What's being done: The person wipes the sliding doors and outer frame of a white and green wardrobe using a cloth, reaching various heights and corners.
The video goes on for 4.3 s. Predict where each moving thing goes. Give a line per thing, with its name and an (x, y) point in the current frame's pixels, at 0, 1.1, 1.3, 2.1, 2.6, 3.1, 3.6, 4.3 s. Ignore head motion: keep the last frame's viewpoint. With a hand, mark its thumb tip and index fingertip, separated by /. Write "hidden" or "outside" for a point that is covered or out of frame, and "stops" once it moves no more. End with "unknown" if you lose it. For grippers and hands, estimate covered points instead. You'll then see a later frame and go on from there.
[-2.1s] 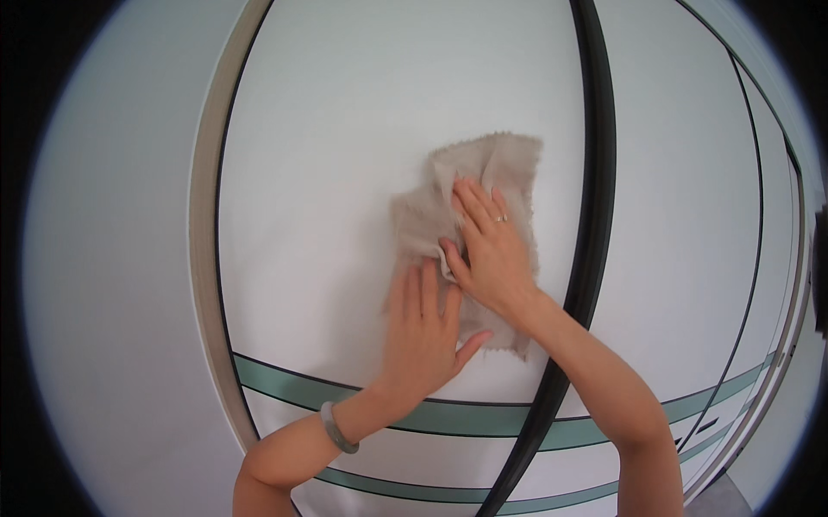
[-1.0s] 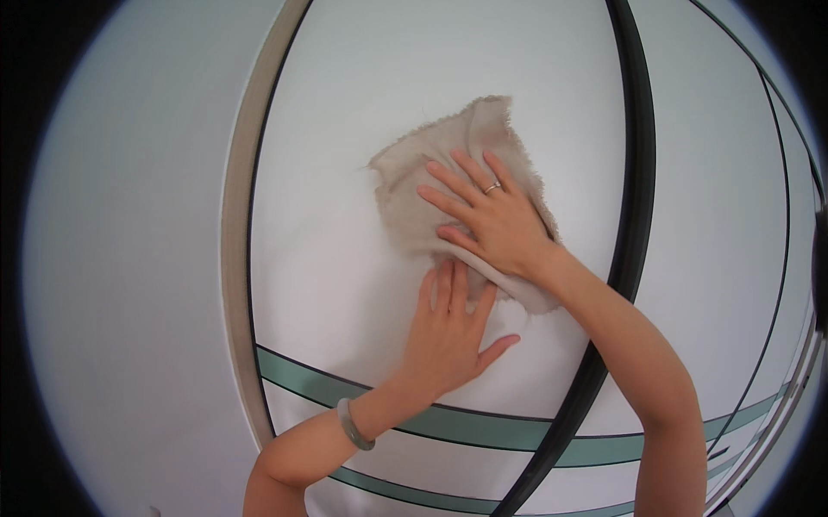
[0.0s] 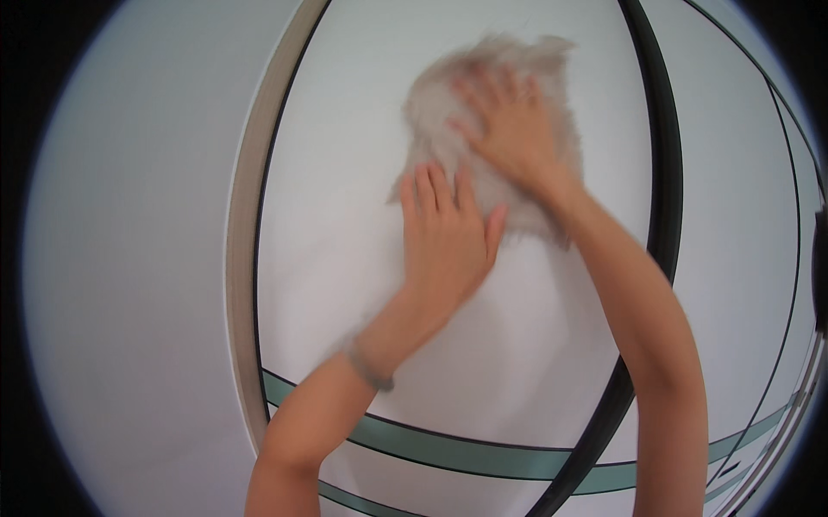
beige cleaning cloth: (492, 136) (583, 142) (582, 251) (565, 237) (586, 285) (606, 158) (612, 92) (696, 124)
left hand: (498, 212)/(459, 175) (582, 172)/(553, 127) (569, 270)/(548, 236) (562, 259)/(546, 201) (584, 324)/(584, 253) (634, 161)/(612, 112) (626, 78)/(589, 54) (715, 138)/(680, 106)
right hand: (457, 122)/(461, 83) (576, 101)/(594, 94) (571, 222)/(586, 215) (536, 224)/(551, 194) (547, 283)/(563, 245) (589, 141)/(605, 116) (590, 71)/(604, 53) (692, 126)/(688, 102)

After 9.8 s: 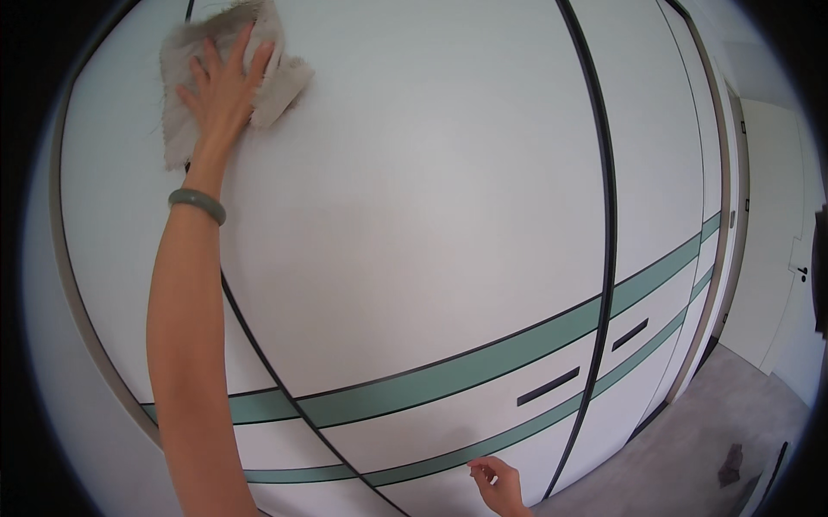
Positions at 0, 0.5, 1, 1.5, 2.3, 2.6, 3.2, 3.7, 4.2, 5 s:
beige cleaning cloth: (226, 80) (514, 345) (290, 36) (555, 291) (228, 28) outside (562, 258) (407, 390) (482, 376) (645, 305)
left hand: (268, 56)/(252, 25) (520, 377)/(546, 342) (324, 34)/(307, 4) (571, 325)/(589, 299) (251, 10)/(222, 0) outside (576, 278)/(581, 245) (420, 392)/(395, 365) (491, 370)/(471, 348) (650, 302)/(642, 289)
right hand: (475, 467)/(475, 463) (550, 406)/(557, 386) (539, 420)/(548, 391) (542, 417)/(549, 390) (534, 419)/(549, 390) (535, 419)/(543, 393) (560, 440)/(569, 409) outside outside unknown

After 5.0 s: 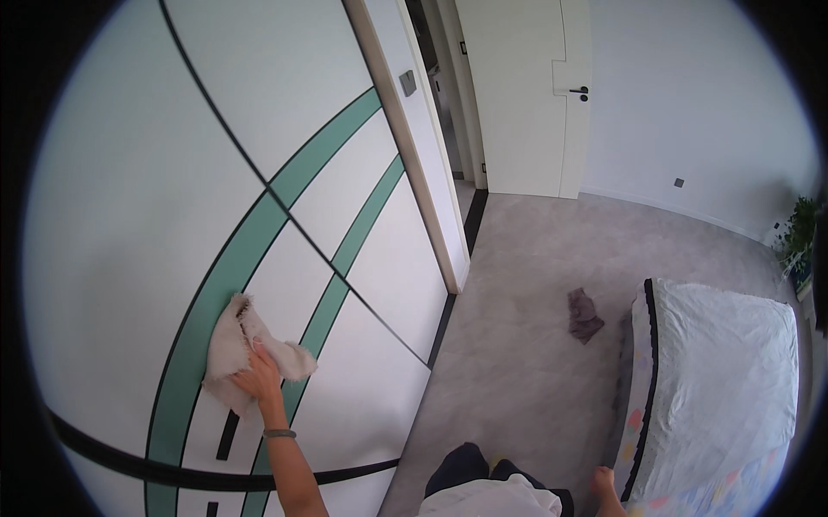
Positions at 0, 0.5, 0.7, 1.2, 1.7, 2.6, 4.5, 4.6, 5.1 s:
beige cleaning cloth: (248, 352) (302, 261) (334, 214) (453, 127) (458, 111) outside (451, 170) (452, 174) (467, 221)
left hand: (255, 341)/(234, 333) (308, 258)/(291, 251) (344, 213)/(330, 210) (467, 136)/(460, 118) (467, 111)/(451, 101) (401, 111)/(377, 111) (532, 192)/(525, 202) (536, 196)/(529, 206) (548, 217)/(546, 225)
right hand: (595, 471)/(591, 470) (581, 407)/(578, 404) (589, 371)/(586, 367) (542, 188)/(535, 190) (461, 115)/(448, 122) outside (451, 174)/(445, 175) (453, 179)/(447, 180) (459, 218)/(459, 226)

